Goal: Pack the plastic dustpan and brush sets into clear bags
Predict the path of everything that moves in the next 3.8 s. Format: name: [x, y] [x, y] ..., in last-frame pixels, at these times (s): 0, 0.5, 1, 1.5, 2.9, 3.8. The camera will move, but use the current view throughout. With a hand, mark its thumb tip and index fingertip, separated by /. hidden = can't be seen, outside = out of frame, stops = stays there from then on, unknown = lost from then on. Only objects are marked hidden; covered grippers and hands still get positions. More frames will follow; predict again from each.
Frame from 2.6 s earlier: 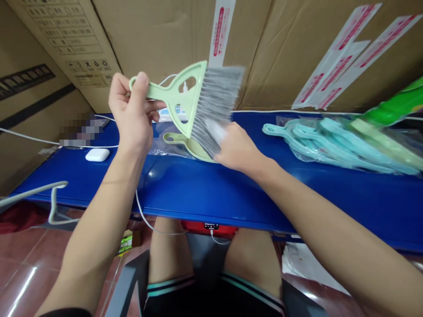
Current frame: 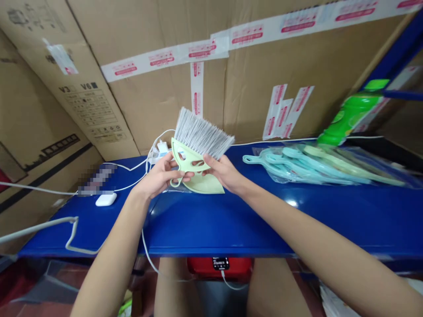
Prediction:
light green hand brush with grey bristles: [196, 150] [193, 171] stops
left hand: [191, 177]/[185, 159] [186, 166]/[186, 168] [198, 171]/[189, 167] [196, 169]/[188, 167] [194, 164]/[189, 159] [197, 166]/[190, 159]
right hand: [198, 156]/[192, 157] [190, 176]/[192, 170] [185, 174]/[194, 167] [188, 171]/[191, 164] [188, 171]/[190, 167] [184, 176]/[190, 170]

